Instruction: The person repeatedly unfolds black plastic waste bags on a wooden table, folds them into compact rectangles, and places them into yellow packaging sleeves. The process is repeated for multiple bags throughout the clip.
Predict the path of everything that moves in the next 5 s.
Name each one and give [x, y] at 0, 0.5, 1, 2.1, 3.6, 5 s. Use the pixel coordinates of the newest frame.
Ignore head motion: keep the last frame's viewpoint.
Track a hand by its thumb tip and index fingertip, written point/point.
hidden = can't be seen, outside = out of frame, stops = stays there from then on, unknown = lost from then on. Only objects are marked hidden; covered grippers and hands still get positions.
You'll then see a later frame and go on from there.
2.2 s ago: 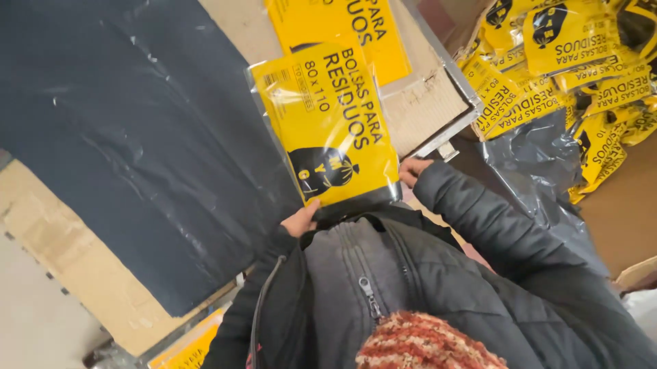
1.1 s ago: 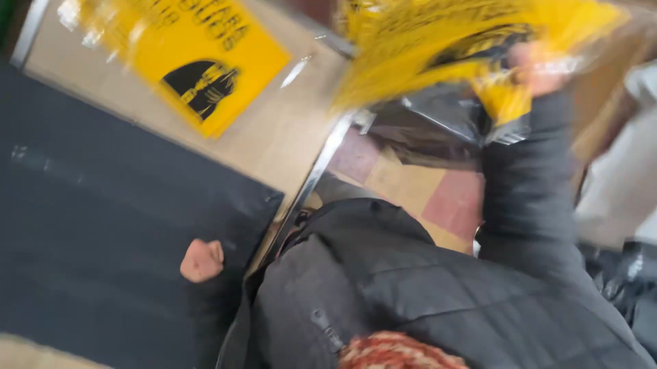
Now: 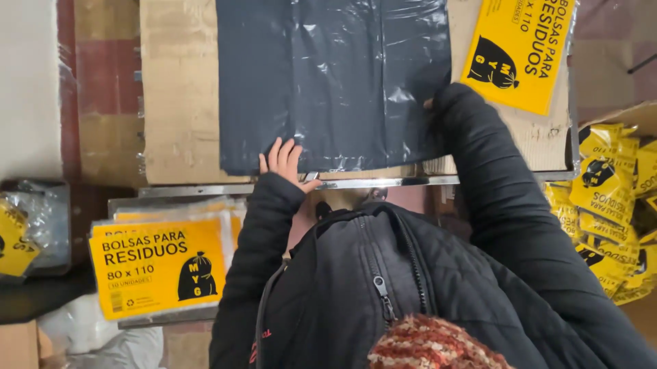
black plastic waste bags: [334, 82] [357, 100] [289, 83] [298, 99] [290, 97] [320, 19]
left hand: [315, 180]/[295, 149] [174, 241]/[176, 213] outside [204, 118]/[192, 119] [239, 66]/[222, 31] [142, 48]/[142, 33]
right hand: [443, 28]/[451, 9] [554, 117]/[543, 101] [508, 46]/[504, 29] [404, 69]/[405, 72] [352, 33]/[347, 0] outside

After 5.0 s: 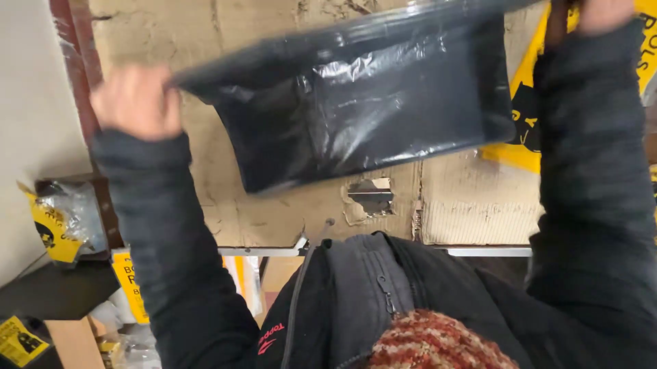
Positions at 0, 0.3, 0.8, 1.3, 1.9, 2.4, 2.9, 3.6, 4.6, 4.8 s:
black plastic waste bags: [359, 97] [359, 106] [346, 95] [348, 112] [340, 119] [380, 116] [378, 143] [371, 132] [439, 178] [470, 215]
yellow packaging sleeve: [526, 108] [526, 108] [526, 108] [526, 108] [526, 108] [526, 108] [526, 108] [526, 108] [526, 108] [490, 72]
left hand: [166, 99]/[166, 87] [236, 180]/[234, 166] [338, 111]/[330, 81] [272, 76]/[268, 65] [250, 86]/[244, 101] [289, 197]/[278, 184] [345, 169]/[349, 165] [324, 137]/[312, 136] [440, 154]/[443, 138] [431, 123]/[439, 113]
right hand: [582, 10]/[585, 10] [473, 150]/[474, 145] [360, 110]/[356, 83] [426, 36]/[431, 25] [431, 19]/[426, 22] [382, 144]/[386, 111] [382, 193]/[374, 180] [386, 185]/[378, 172] [460, 191]/[455, 161] [498, 245]/[499, 232]

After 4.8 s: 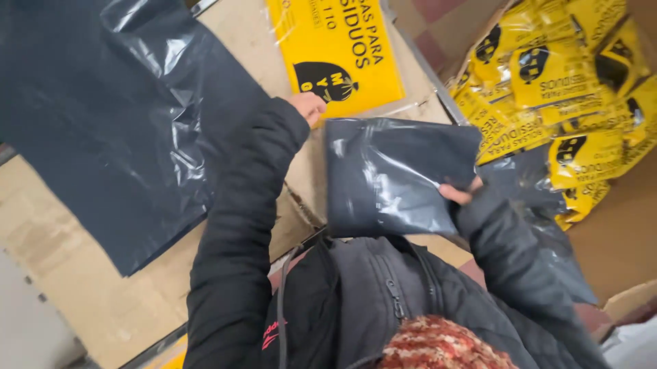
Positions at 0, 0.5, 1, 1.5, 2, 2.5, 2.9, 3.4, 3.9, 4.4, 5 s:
black plastic waste bags: [398, 176] [395, 167] [422, 125] [523, 149] [423, 184] [431, 137] [351, 159] [345, 158] [361, 202] hidden hidden
yellow packaging sleeve: [334, 46] [335, 38] [338, 44] [343, 56] [338, 65] [330, 66] [331, 69] [318, 65] [349, 123] [456, 181] hidden
left hand: [317, 115]/[318, 103] [339, 95]/[335, 92] [340, 134]/[351, 115] [347, 126]/[347, 124] [350, 127]/[346, 123] [328, 136]/[323, 131] [294, 128]/[290, 131] [294, 138]/[290, 127] [318, 217]/[321, 192] [425, 257]/[447, 257] [253, 209]/[247, 222]
right hand: [434, 191]/[432, 177] [432, 187]/[428, 174] [453, 143]/[448, 134] [543, 182]/[546, 166] [463, 199]/[460, 180] [448, 185]/[451, 169] [409, 150]/[402, 144] [384, 100]/[387, 107] [409, 181]/[411, 180] [447, 204]/[450, 176] [650, 170]/outside

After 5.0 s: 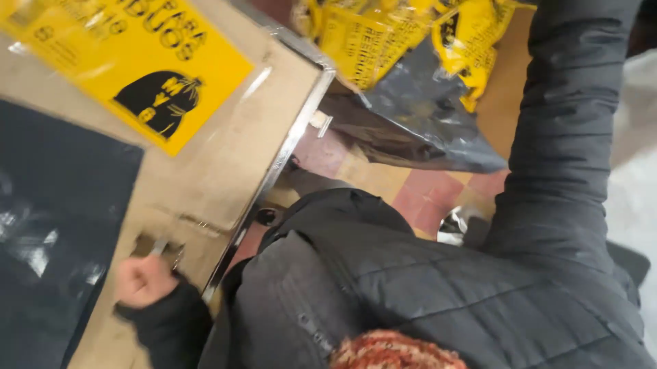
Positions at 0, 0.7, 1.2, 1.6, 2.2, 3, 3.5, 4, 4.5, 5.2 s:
black plastic waste bags: [56, 236] [14, 164] outside [98, 268] [84, 151] [99, 191] [104, 171] [135, 195] [74, 182] [112, 170]
left hand: [152, 253]/[153, 268] [194, 288]/[210, 286] [51, 249]/[97, 186] [91, 366]/[84, 342] [27, 276]/[11, 280] [114, 182]/[61, 173] outside outside outside [117, 162]/[64, 153]
right hand: [525, 53]/[531, 48] [135, 66]/[147, 49] outside [358, 58]/[329, 72] outside [135, 74]/[112, 32] [79, 19]/outside [129, 11]/[111, 20] [100, 5]/[86, 8] [95, 153]/[56, 126]

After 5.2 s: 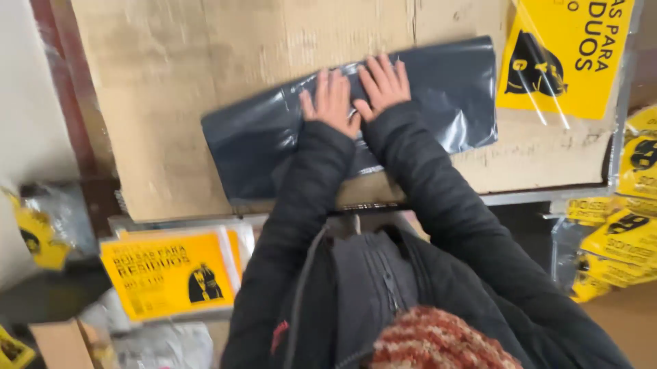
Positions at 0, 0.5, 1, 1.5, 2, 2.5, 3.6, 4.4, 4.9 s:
black plastic waste bags: [351, 121] [370, 115] [407, 126] [393, 140] [428, 201] [513, 222] [513, 207] [497, 159] [440, 169]
yellow packaging sleeve: [567, 51] [567, 51] [567, 51] [567, 51] [567, 51] [491, 58] [469, 53] [472, 48] [485, 60]
left hand: [354, 116]/[338, 80] [302, 185]/[297, 164] [343, 122]/[348, 139] [367, 106]/[349, 91] [452, 147]/[455, 144] [472, 118]/[473, 107] [443, 114]/[443, 111] [410, 103]/[410, 97] [415, 119]/[410, 102]
right hand: [358, 102]/[364, 66] [385, 167]/[384, 137] [403, 181]/[388, 167] [424, 183]/[424, 182] [455, 208]/[450, 185] [529, 256]/[535, 243] [546, 235]/[545, 218] [502, 198]/[516, 192] [514, 144]/[507, 144]

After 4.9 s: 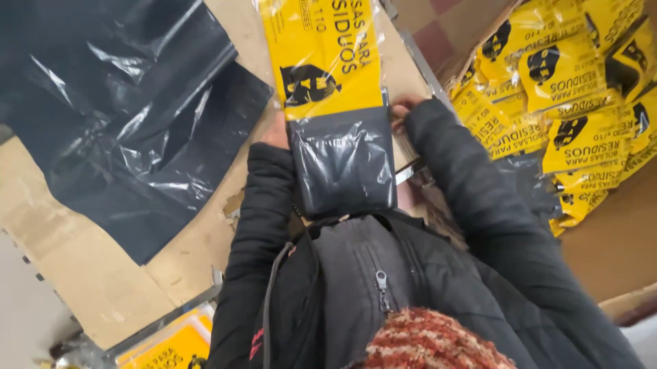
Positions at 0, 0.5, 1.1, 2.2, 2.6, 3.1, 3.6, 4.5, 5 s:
black plastic waste bags: [344, 162] [347, 206] hidden hidden hidden hidden hidden hidden hidden
yellow packaging sleeve: [323, 56] [332, 131] [552, 200] hidden hidden hidden hidden hidden hidden
black plastic waste bags: [123, 118] [123, 118] [123, 118] [193, 104] [176, 97] [289, 113] [263, 77] [272, 92] [274, 96]
left hand: [297, 131]/[287, 119] [309, 208]/[305, 182] [398, 249]/[420, 255] [266, 238]/[279, 247] [237, 199]/[256, 188] [201, 172]/[221, 151] [110, 105]/[102, 87] [290, 158]/[272, 134] [211, 93]/[180, 67]
right hand: [396, 109]/[392, 112] [397, 184]/[401, 185] [405, 213]/[404, 187] [275, 51]/[275, 33] [234, 76]/[231, 62] [451, 109]/[415, 88] outside [337, 132]/[327, 110] outside

